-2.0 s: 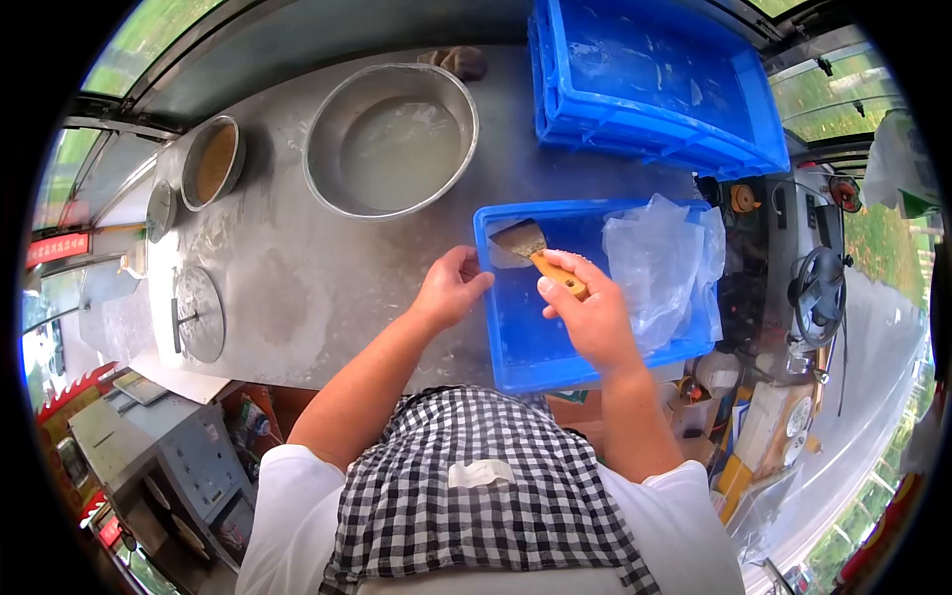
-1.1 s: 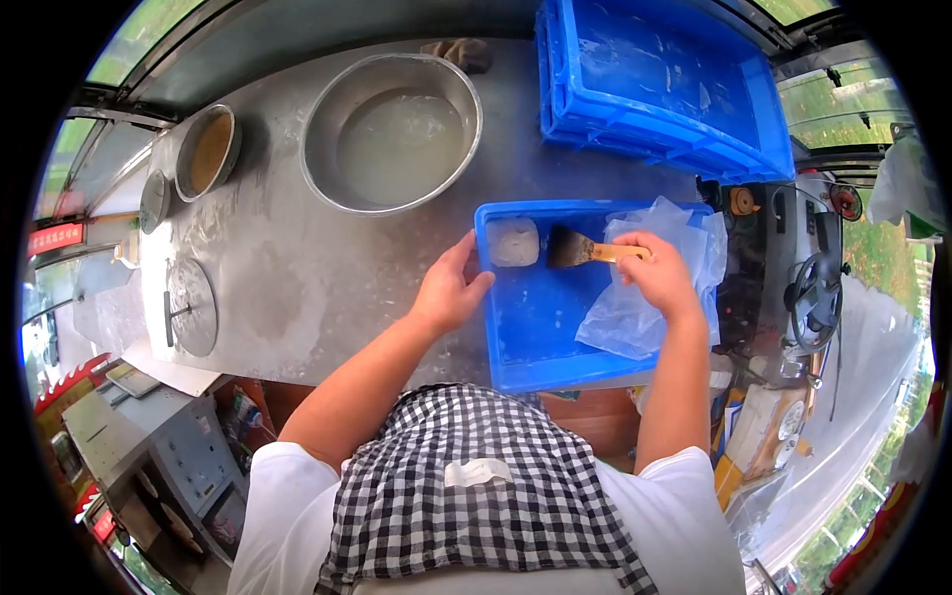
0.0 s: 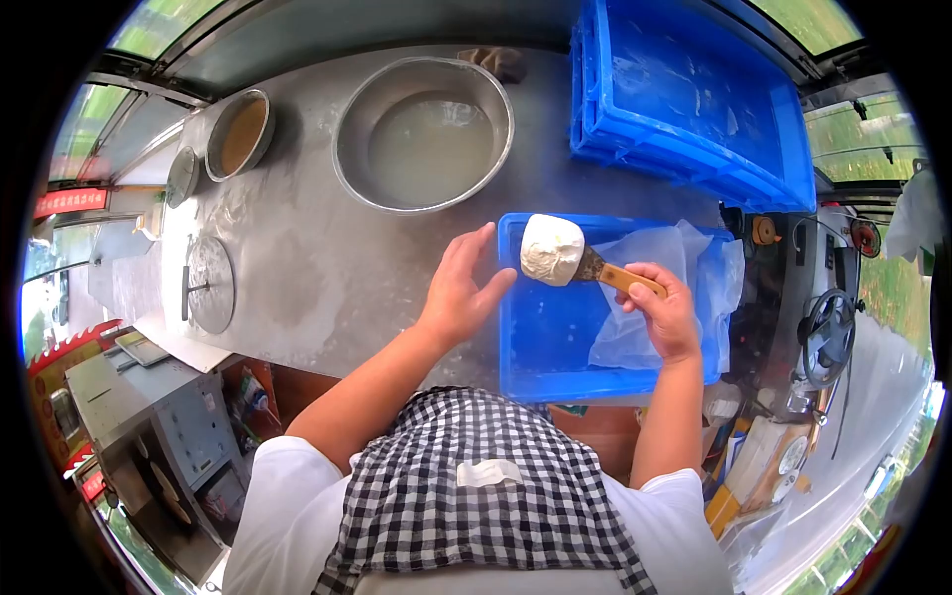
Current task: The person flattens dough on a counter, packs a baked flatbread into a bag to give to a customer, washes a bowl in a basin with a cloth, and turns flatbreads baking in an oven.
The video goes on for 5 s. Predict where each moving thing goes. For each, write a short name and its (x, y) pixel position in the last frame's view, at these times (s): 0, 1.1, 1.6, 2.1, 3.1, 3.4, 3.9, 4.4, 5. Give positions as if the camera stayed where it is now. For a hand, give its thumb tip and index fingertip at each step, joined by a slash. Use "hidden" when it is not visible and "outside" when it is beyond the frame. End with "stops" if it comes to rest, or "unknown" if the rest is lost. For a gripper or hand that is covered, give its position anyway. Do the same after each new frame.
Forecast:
metal scraper with wooden handle: (604, 272) (479, 226) (475, 190) (495, 168) (482, 139) (464, 133) (461, 139) (468, 122) (414, 167)
piece of white dough: (552, 248) (315, 248) (352, 150) hidden hidden (376, 134) (387, 154) (290, 153) (260, 283)
left hand: (509, 278)/(490, 227) (338, 204)/(356, 198) (408, 145)/(401, 131) (401, 164)/(399, 130) (402, 148)/(392, 125) (406, 143)/(390, 129) (410, 123)/(408, 133) (300, 121)/(324, 117) (286, 265)/(268, 249)
right hand: (633, 286)/(626, 272) (482, 257)/(481, 232) (475, 210)/(479, 188) (503, 174)/(506, 160) (474, 122)/(477, 121) (456, 117)/(460, 116) (446, 128)/(447, 126) (468, 117)/(474, 110) (399, 177)/(404, 164)

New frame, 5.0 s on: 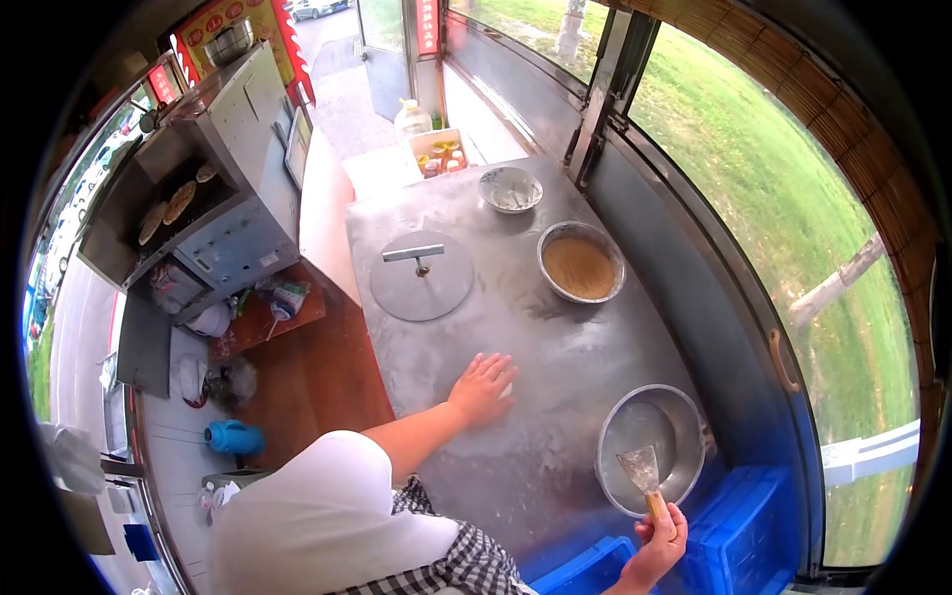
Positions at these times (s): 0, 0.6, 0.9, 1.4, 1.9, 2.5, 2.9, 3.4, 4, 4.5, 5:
metal scraper with wooden handle: (650, 488) (620, 463) (595, 476) (565, 451) (560, 435) stops
piece of white dough: (497, 390) (490, 378) (495, 376) (495, 387) (489, 386) (482, 358) (493, 371) stops
left hand: (512, 397)/(515, 369) (514, 388)/(524, 358) (512, 397)/(534, 376) (495, 419)/(519, 391) (474, 357)/(480, 326) (451, 350)/(461, 328) stops
right hand: (667, 514)/(669, 505) (638, 490)/(641, 481) (608, 498)/(612, 490) (569, 474)/(573, 467) (498, 409)/(524, 389) (453, 351)/(485, 333) (509, 364)/(494, 363) (602, 256)/(588, 254) (554, 299)/(537, 299) (538, 359)/(522, 361) (499, 361)/(479, 359)

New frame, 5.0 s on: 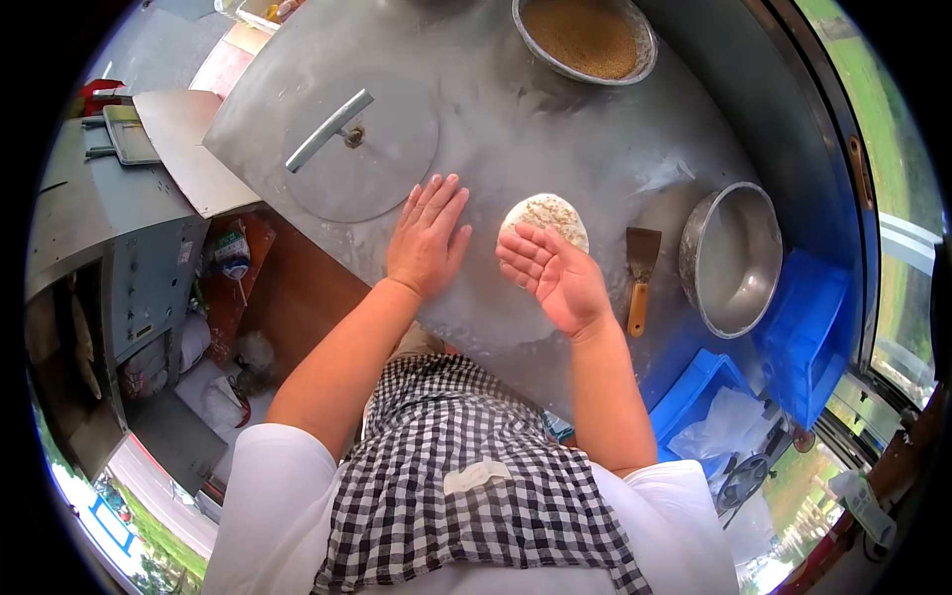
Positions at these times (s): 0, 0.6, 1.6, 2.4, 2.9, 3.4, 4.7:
piece of white dough: (544, 232) (548, 245) (548, 254) stops
left hand: (464, 227)/(463, 191) (575, 254)/(576, 194) (548, 326)/(570, 283) (476, 259)/(473, 213) (485, 258)/(483, 217) (580, 277)/(590, 228) (532, 302)/(536, 250)
right hand: (552, 228)/(516, 229) (661, 290)/(632, 279) (638, 272)/(609, 263) (533, 234)/(533, 212) (564, 251)/(541, 245) (656, 273)/(633, 263) (594, 259)/(570, 255)

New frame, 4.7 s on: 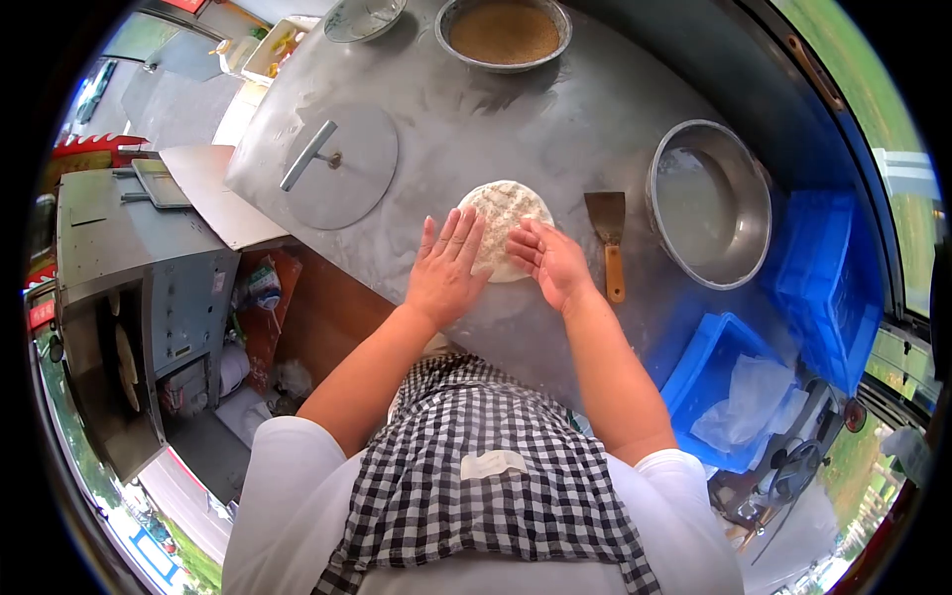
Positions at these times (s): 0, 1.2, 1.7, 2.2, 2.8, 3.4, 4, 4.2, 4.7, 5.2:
round metal dough press with handle: (336, 162) (336, 162) (334, 162) (382, 179) (502, 230) (498, 232) (490, 229) (500, 222) stops
left hand: (488, 271)/(480, 220) (316, 174)/(292, 161) (310, 168)/(298, 168) (361, 191)/(348, 185) (485, 242)/(474, 232) (446, 196)/(442, 175) (485, 213)/(476, 167) (491, 208)/(483, 164) (487, 225)/(488, 180) (499, 245)/(492, 188)
right hand: (539, 221)/(521, 224) (683, 197)/(683, 195) (531, 209)/(529, 198) (630, 283)/(643, 260) (635, 291)/(657, 272) (540, 232)/(553, 197) (515, 220)/(533, 180) (519, 210)/(542, 172) (518, 206)/(540, 166) (523, 216)/(539, 174)

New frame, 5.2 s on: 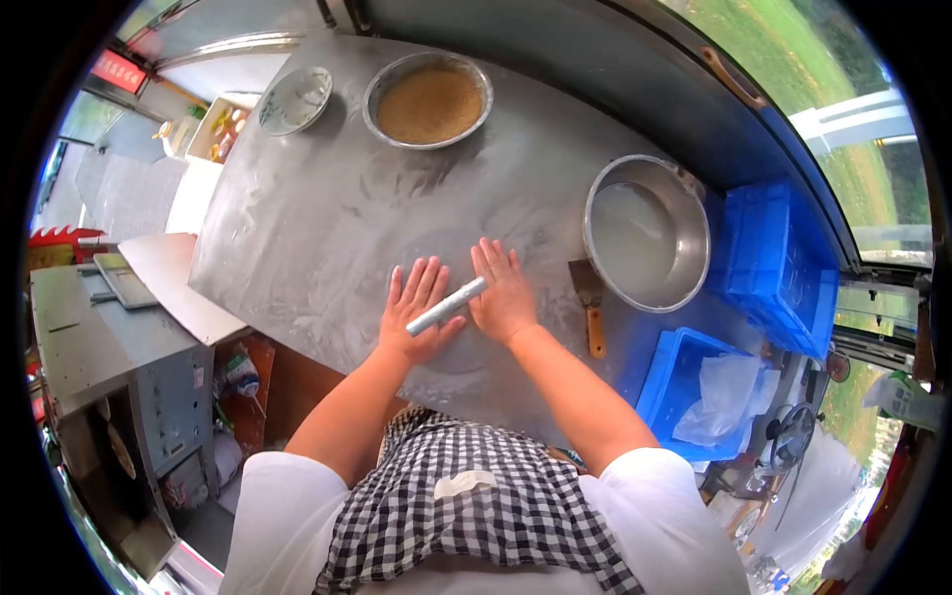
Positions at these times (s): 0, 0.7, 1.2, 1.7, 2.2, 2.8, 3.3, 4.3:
brown rag: (692, 180) (672, 170) (646, 142) (582, 121) (529, 116) (570, 135) (560, 127) (570, 141)
left hand: (458, 320)/(442, 269) (355, 287)/(336, 263) (355, 286)/(337, 261) unknown
right hand: (474, 289)/(482, 248) (673, 159)/(677, 159) (647, 124)/(650, 126) (601, 119)/(605, 105) (525, 107)/(528, 99) (615, 160)/(615, 154) (582, 144)/(570, 129) (545, 256)/(513, 254)

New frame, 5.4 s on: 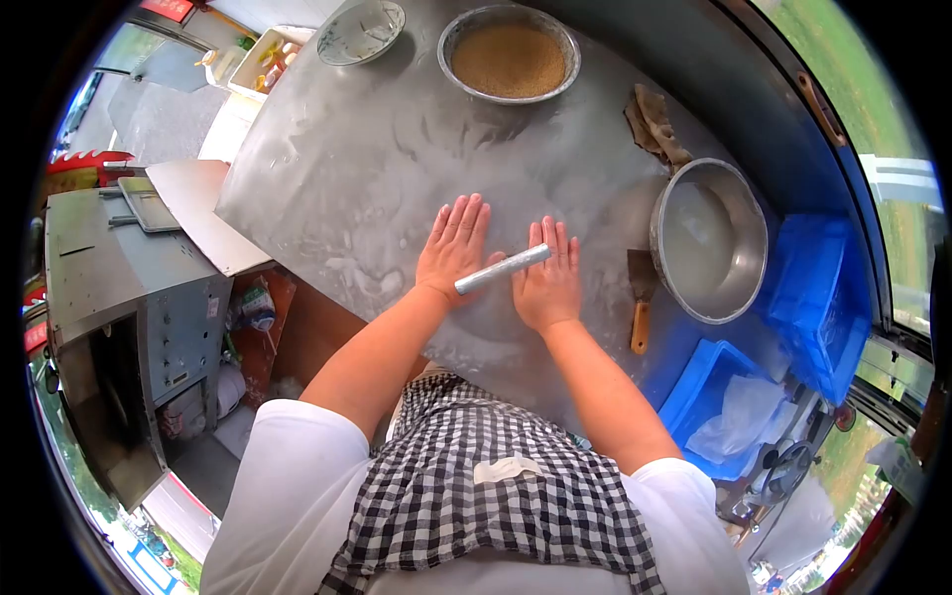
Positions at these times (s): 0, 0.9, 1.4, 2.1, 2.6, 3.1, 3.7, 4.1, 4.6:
round metal dough press with handle: (501, 266) (502, 266) (503, 269) (500, 269) (501, 270) (498, 271) (498, 277) (484, 293) (484, 293)
right hand: (518, 266)/(540, 226) (520, 267)/(544, 230) (522, 263)/(543, 224) (524, 258)/(540, 219) (524, 256)/(538, 216) (523, 254)/(541, 214) (537, 264)/(557, 225) (584, 252)/(600, 222) (317, 345)/(321, 306)

